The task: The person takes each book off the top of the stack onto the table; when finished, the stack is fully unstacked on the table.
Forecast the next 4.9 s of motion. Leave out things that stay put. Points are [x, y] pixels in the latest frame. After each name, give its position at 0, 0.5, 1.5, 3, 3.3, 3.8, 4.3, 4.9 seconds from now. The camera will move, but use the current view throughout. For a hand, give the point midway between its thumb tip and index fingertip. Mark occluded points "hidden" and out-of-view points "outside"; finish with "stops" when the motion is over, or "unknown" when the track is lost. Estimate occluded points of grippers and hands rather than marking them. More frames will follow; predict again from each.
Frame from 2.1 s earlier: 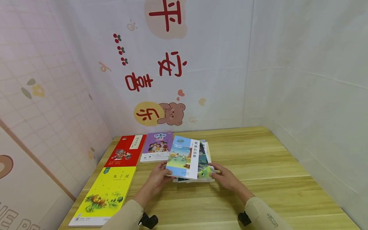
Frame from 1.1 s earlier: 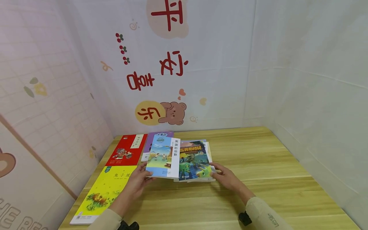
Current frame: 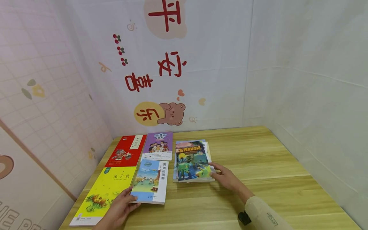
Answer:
left hand: [133, 194] [134, 193] [157, 167] [177, 174] [178, 175] [179, 174] stops
right hand: [210, 170] [210, 170] [211, 168] [209, 171] [208, 171] [209, 170] [213, 169] [219, 165]

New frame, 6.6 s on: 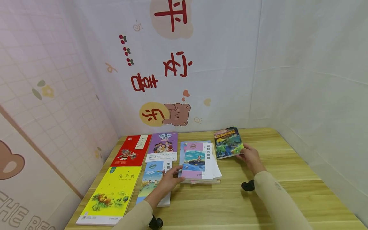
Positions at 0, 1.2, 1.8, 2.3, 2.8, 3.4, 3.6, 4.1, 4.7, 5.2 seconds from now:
pink book with whale and sea cover: [197, 161] [197, 161] [197, 161] [201, 161] [203, 161] stops
left hand: [184, 174] [184, 174] [184, 174] [188, 176] stops
right hand: [242, 148] [232, 148] [219, 162] [217, 164] [218, 165] [218, 167] [218, 168] [218, 169] [219, 169] [220, 164]

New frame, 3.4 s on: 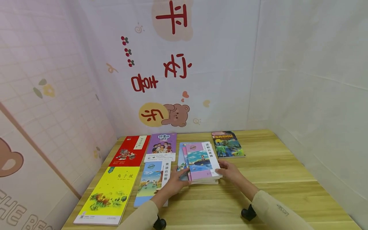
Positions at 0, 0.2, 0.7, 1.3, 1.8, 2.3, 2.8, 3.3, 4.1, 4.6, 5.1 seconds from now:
pink book with whale and sea cover: [202, 160] [203, 161] [203, 161] [203, 161] [203, 159] [203, 158] [205, 156] [209, 153] [226, 143] [236, 139] [245, 137]
right hand: [216, 167] [217, 168] [217, 169] [217, 170] [218, 164] [219, 164] [221, 162] [225, 159] [240, 151] [250, 147] [259, 144]

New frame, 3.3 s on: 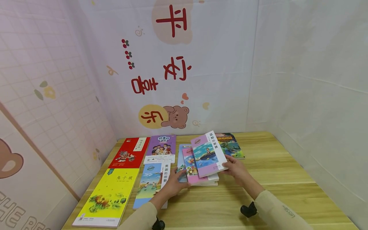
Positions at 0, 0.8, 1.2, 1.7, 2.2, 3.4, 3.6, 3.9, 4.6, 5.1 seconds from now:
pink book with whale and sea cover: [209, 154] [225, 144] [235, 140] [244, 138] [256, 140] [254, 144] stops
left hand: [188, 178] [188, 177] [188, 177] [188, 177] [188, 177] [188, 177] [188, 177] [188, 177] [179, 171] [180, 174]
right hand: [224, 161] [239, 152] [249, 148] [258, 146] [269, 146] [270, 143] [261, 143] [243, 145] [222, 161] [217, 168]

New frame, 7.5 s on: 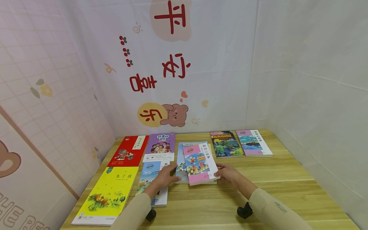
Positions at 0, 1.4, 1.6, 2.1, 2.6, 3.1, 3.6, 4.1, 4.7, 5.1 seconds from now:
pink book with colorful balcony illustration: [201, 164] [211, 163] [215, 161] [225, 163] [236, 169] [239, 175] [238, 179] stops
right hand: [215, 171] [225, 168] [230, 167] [240, 170] [252, 176] [257, 184] [257, 179] [236, 169] [219, 164] [215, 166]

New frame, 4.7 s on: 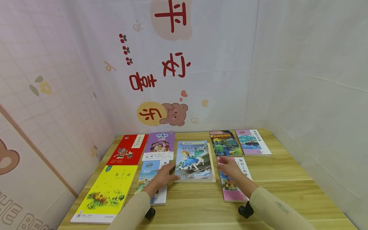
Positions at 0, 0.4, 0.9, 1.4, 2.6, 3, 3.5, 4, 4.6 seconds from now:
blue fairy tale book with girl in blue dress: [194, 160] [194, 160] [194, 160] [194, 159] [194, 158] [194, 157] [199, 157] [201, 158] [203, 158]
right hand: [219, 163] [214, 165] [213, 167] [212, 166] [209, 163] [210, 162] [215, 162] [216, 161] [219, 160]

